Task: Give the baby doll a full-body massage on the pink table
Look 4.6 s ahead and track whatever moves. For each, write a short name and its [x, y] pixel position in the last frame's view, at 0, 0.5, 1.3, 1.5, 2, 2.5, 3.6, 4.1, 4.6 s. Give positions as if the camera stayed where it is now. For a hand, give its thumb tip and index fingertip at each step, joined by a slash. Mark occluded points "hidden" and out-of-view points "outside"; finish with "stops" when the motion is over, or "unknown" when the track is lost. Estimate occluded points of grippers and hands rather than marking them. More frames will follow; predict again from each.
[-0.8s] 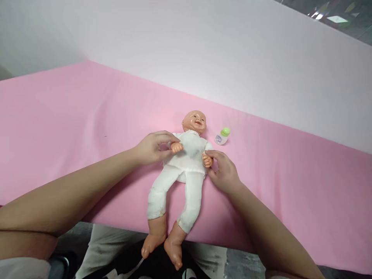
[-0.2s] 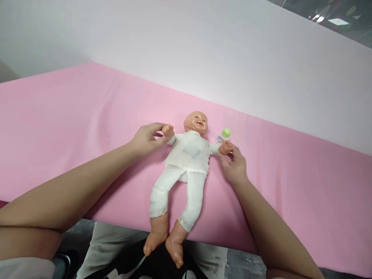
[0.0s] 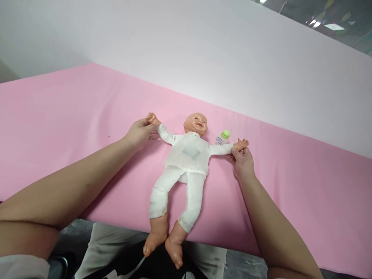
left hand: [161, 124]/[159, 124] [170, 132]/[167, 130] [175, 145]/[176, 137] [161, 129]/[159, 127] [171, 136]/[168, 130] [176, 153]/[183, 149] [172, 143]/[174, 135] [174, 152]/[180, 146] [160, 129]/[156, 124]
right hand: [232, 146]/[237, 140] [225, 152]/[235, 142] [222, 150]/[230, 139] [231, 146]/[237, 140] [215, 155]/[222, 145] [207, 165]/[200, 159] [212, 161]/[219, 151] [206, 164]/[206, 154] [232, 146]/[236, 143]

